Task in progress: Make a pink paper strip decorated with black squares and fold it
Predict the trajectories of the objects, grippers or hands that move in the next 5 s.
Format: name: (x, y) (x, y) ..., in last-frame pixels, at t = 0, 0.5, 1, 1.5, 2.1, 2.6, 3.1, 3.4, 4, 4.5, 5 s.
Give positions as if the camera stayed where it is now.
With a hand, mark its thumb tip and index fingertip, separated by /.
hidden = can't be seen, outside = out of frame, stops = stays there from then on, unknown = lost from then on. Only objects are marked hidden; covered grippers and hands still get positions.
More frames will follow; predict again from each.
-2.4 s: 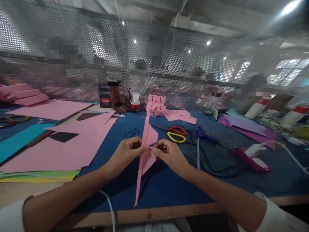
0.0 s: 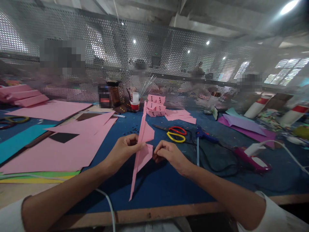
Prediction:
folded pink paper strip: (143, 145) (147, 150) (146, 150) (149, 152) (148, 151) (147, 151) (146, 155) (145, 155) (149, 155) stops
left hand: (148, 144)/(145, 146) (151, 149)/(148, 150) (151, 148)/(149, 149) (153, 152)/(154, 152) (151, 150)/(151, 151) (152, 150)/(155, 147) (152, 154)/(153, 151) (152, 154)/(154, 150) (154, 155)/(154, 156) (153, 153)/(153, 155) (153, 152)/(152, 154)
right hand: (157, 153)/(156, 153) (155, 153)/(157, 154) (155, 150)/(155, 151) (153, 149)/(154, 151) (151, 152)/(152, 153) (153, 152)/(154, 154) (152, 155)/(154, 158) (152, 155)/(153, 158) (154, 150)/(157, 153) (155, 147)/(157, 153) (152, 153)/(155, 154)

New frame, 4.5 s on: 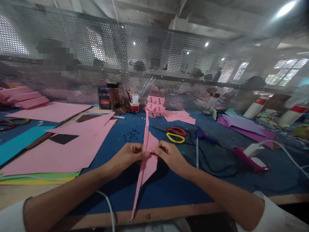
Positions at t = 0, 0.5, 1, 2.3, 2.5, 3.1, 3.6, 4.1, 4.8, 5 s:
folded pink paper strip: (148, 155) (147, 154) (147, 154) (148, 151) (148, 151) (143, 144) (142, 142) (146, 138) stops
left hand: (152, 154)/(153, 156) (152, 152)/(151, 155) (152, 153)/(153, 154) (151, 149)/(150, 151) (151, 149)/(152, 151) (144, 142)/(145, 141) (143, 143)/(145, 139) (136, 141)/(136, 142) (144, 140)/(146, 142) (144, 141)/(146, 143)
right hand: (154, 148)/(157, 154) (152, 153)/(154, 154) (152, 152)/(153, 153) (153, 148)/(157, 153) (153, 148)/(157, 154) (155, 144)/(152, 152) (151, 154)/(149, 156) (160, 142)/(158, 143) stops

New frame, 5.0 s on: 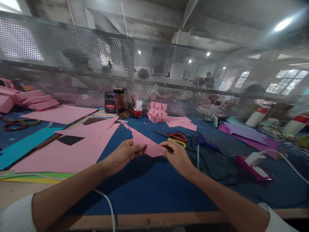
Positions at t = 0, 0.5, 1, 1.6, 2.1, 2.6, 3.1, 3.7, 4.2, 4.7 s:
folded pink paper strip: (147, 143) (147, 145) (146, 147) (146, 147) (146, 146) (155, 132) (149, 150) (139, 134) (130, 132) (122, 126)
blue hot glue gun: (203, 141) (203, 141) (203, 141) (203, 141) (203, 141) (203, 141) (203, 141) (203, 140) (204, 139) (181, 123)
right hand: (162, 148)/(159, 148) (161, 149)/(158, 149) (161, 150)/(158, 151) (161, 150)/(158, 151) (162, 148)/(159, 150) (170, 139)/(167, 138) (161, 149)/(157, 149) (204, 137)/(202, 132) (210, 143)/(208, 136) (177, 130)/(178, 132)

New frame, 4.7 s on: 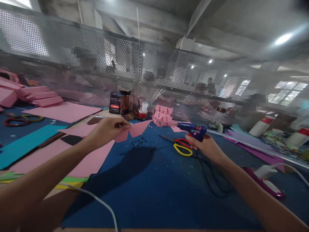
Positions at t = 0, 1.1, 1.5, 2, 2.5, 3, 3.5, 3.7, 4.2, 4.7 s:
folded pink paper strip: (130, 130) (134, 145) stops
blue hot glue gun: (193, 130) (157, 154) stops
left hand: (131, 127)/(131, 127) (134, 141)/(134, 145) stops
right hand: (187, 137)/(187, 138) (155, 162)/(158, 159) (156, 161)/(158, 158) (156, 160)/(159, 158) (157, 160)/(158, 158) (157, 159)/(159, 159) (158, 160)/(160, 159) (160, 160)/(160, 159) (161, 160)/(161, 159) (157, 159)/(160, 159)

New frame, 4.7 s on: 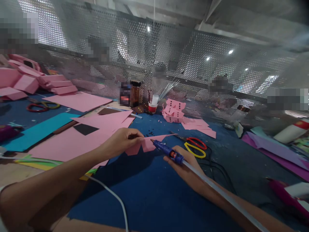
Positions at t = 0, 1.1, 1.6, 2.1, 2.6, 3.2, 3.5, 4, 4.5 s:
folded pink paper strip: (143, 142) (126, 122) (129, 123) (133, 124) (142, 138) (144, 142) stops
blue hot glue gun: (168, 152) (175, 149) (171, 156) (172, 155) (180, 144) (172, 151) (171, 152) (170, 153) (169, 155)
tiny black paper square: hidden hidden hidden (149, 155) (153, 138) (151, 141) stops
left hand: (145, 138)/(145, 142) (128, 117)/(128, 122) unknown
right hand: (167, 159)/(171, 159) (172, 157)/(171, 159) (170, 167)/(172, 170) (170, 165)/(170, 166) (172, 156)/(171, 154) (171, 160)/(172, 158) (171, 159)/(171, 156) (176, 163)/(170, 154) (174, 164)/(169, 155)

